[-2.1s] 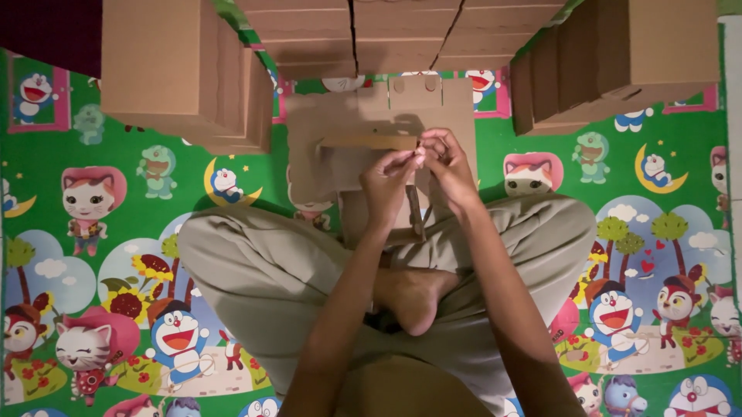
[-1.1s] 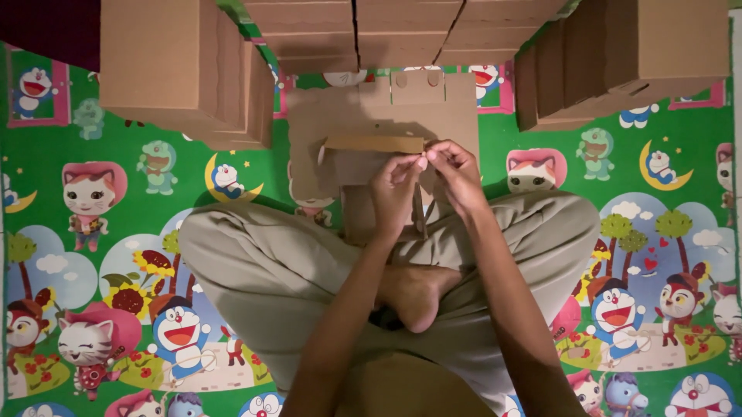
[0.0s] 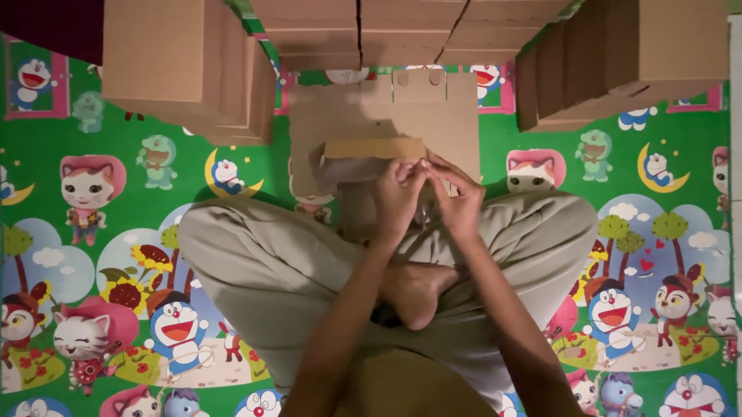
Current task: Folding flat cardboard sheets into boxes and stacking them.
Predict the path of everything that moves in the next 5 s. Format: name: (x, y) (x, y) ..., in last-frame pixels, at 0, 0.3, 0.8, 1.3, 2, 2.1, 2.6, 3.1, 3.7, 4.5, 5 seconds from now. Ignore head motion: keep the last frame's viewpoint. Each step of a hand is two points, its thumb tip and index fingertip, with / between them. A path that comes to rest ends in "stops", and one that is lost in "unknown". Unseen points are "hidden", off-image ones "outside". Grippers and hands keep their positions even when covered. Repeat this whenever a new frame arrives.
partly folded brown cardboard box with lid: (373, 180) (374, 179) (377, 175) (383, 170) (353, 173) (345, 170) (333, 158) (335, 156) (362, 172) stops
left hand: (420, 166)/(416, 164) (428, 166)/(421, 165) (431, 171)/(422, 167) (427, 170)/(432, 166) (323, 232)/(333, 213) (320, 231)/(331, 209) (272, 217)/(285, 198) (282, 195)/(282, 191) (365, 250)/(366, 231) (376, 240)/(373, 235) (385, 239)/(380, 226)
right hand: (426, 173)/(424, 168) (422, 173)/(431, 153) (426, 168)/(431, 153) (431, 170)/(441, 139) (348, 159)/(320, 137) (335, 171)/(314, 134) (361, 238)/(361, 225) (347, 245)/(346, 235) (377, 223)/(375, 230) (382, 237)/(380, 240) (394, 237)/(393, 238)

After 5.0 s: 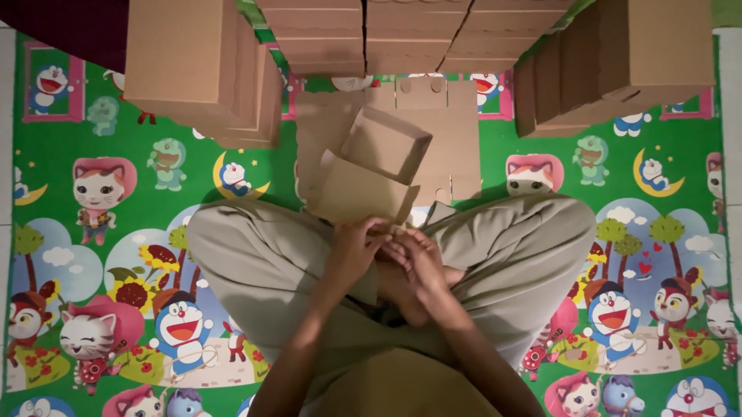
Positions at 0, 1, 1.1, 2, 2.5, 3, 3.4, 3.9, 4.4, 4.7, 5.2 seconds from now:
partly folded brown cardboard box with lid: (371, 170) (371, 170) (371, 170) (372, 169) (388, 143) (386, 139) (390, 143) (394, 144) (404, 145) stops
left hand: (391, 235)/(385, 223) (383, 237)/(386, 233) (383, 240)/(388, 240) (409, 292)/(422, 281) (352, 216)/(327, 199) (337, 104)/(328, 103) (335, 104)/(331, 95) (343, 96)/(339, 90) (366, 95)/(365, 91) (371, 105)/(368, 97) (361, 100)/(354, 97)
right hand: (399, 234)/(398, 235) (394, 230)/(391, 234) (393, 227)/(388, 231) (422, 142)/(429, 138) (407, 203)/(407, 223) (425, 81)/(433, 82) (409, 59)/(412, 72) (423, 55)/(427, 61) (438, 58)/(424, 54) (444, 84)/(427, 71) (440, 108)/(436, 79)

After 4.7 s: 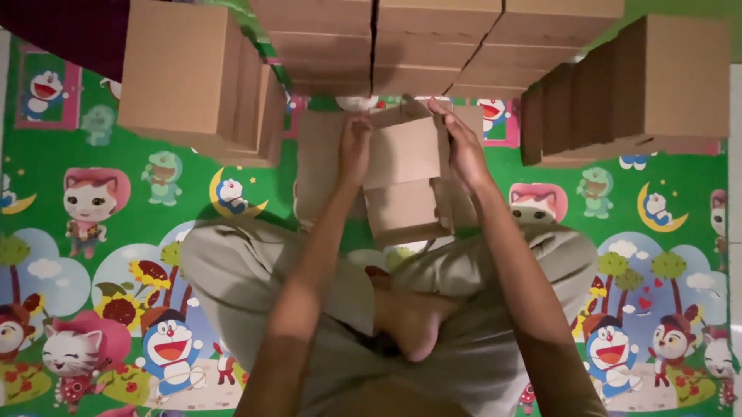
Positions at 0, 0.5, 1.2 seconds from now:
left hand: (371, 128)/(369, 120) (362, 128)/(354, 120) (384, 159)/(362, 122)
right hand: (449, 116)/(432, 101) (444, 140)/(441, 110) (457, 150)/(456, 120)

